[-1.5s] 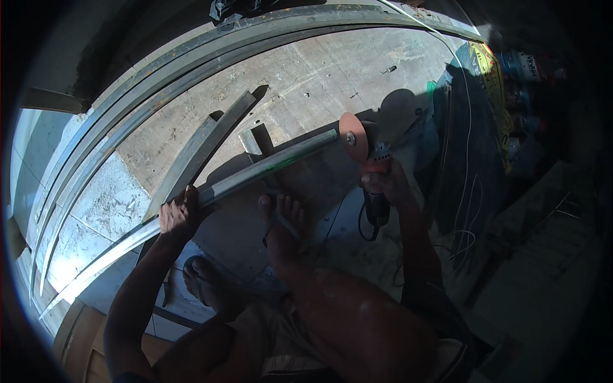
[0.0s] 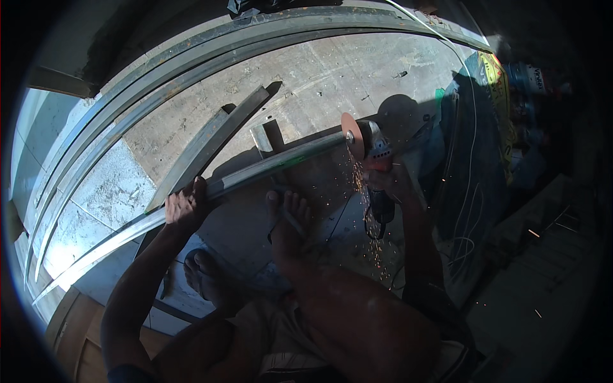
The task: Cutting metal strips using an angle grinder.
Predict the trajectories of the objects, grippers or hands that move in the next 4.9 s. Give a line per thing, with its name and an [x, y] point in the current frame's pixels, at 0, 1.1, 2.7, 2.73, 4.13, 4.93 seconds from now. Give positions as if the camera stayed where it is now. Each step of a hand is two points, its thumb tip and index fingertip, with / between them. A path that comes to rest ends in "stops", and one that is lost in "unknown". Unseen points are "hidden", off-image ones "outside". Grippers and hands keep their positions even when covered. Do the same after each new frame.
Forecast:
red angle grinder: [377, 163] [382, 159] [396, 177] [395, 176] [388, 168] [388, 163]
long metal tube with green mark: [220, 188] [219, 187] [248, 166] stops
left hand: [217, 199]/[197, 184] [214, 202]/[197, 181] [242, 180]/[226, 178] [243, 178]/[228, 175] [249, 175]/[233, 171] [242, 173]/[231, 170]
right hand: [365, 176]/[367, 164] [369, 171]/[373, 159] [381, 184]/[386, 175] [381, 184]/[386, 175] [373, 171]/[379, 161] [373, 167]/[380, 157]

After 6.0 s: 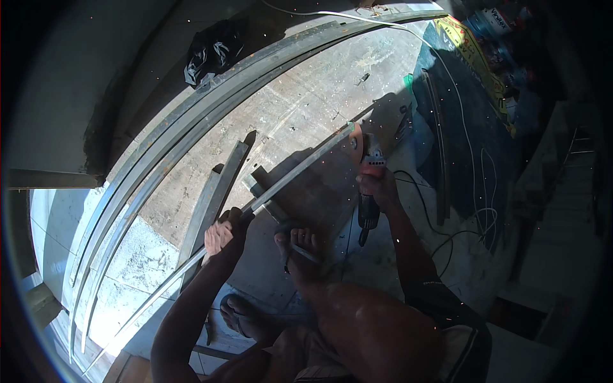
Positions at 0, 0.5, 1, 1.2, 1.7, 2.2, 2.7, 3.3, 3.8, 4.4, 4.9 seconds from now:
left hand: [239, 219]/[231, 221] [255, 221]/[237, 225] [254, 224]/[236, 227] [254, 224]/[235, 227] stops
right hand: [358, 178]/[364, 167] [358, 180]/[368, 171] [373, 182]/[389, 164] [373, 180]/[390, 161] [372, 175]/[387, 156] [370, 177]/[385, 160] stops

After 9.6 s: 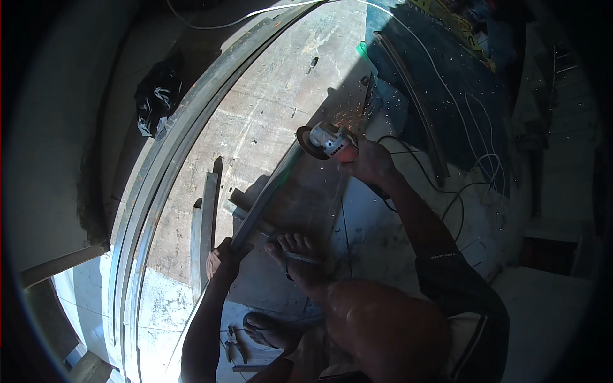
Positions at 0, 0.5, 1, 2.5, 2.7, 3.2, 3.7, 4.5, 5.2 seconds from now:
red angle grinder: [343, 149] [354, 160] [361, 155] [341, 136] [347, 132] [348, 136] [348, 135] [354, 134] [353, 142]
right hand: [343, 170]/[354, 139] [353, 180]/[367, 153] [359, 173]/[373, 151] [345, 153]/[354, 123] [351, 149]/[360, 123] [351, 152]/[360, 126] [351, 153]/[358, 124] [355, 151]/[365, 126] [353, 158]/[362, 132]

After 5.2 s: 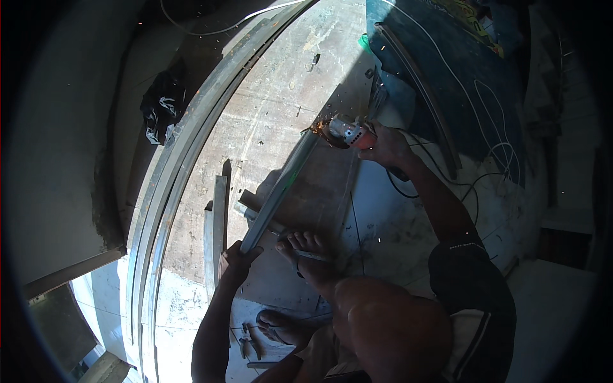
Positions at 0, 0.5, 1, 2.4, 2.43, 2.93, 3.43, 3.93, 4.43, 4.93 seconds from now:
red angle grinder: [361, 138] [365, 144] [367, 149] [366, 152] [366, 152] [364, 152] stops
right hand: [362, 155]/[370, 127] [363, 162]/[373, 133] [365, 167]/[377, 140] [364, 170]/[375, 143] [364, 170]/[375, 143] [363, 171]/[373, 141] [363, 170]/[372, 141] [359, 168]/[368, 137] [363, 173]/[371, 146] [361, 172]/[371, 140]

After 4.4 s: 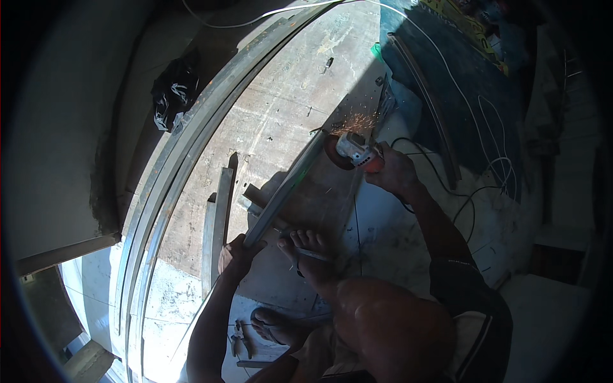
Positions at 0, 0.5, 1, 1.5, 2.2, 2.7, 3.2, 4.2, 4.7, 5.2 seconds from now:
red angle grinder: [369, 160] [368, 158] [367, 157] [368, 157] [364, 156] [364, 154] [366, 154] [374, 141] [366, 140] [363, 140]
right hand: [368, 177]/[378, 151] [367, 176]/[378, 146] [365, 175]/[375, 140] [369, 176]/[377, 141] [364, 174]/[374, 139] [361, 174]/[374, 141] [364, 172]/[376, 143] [372, 159]/[386, 135] [367, 159]/[376, 131] [366, 158]/[372, 130]

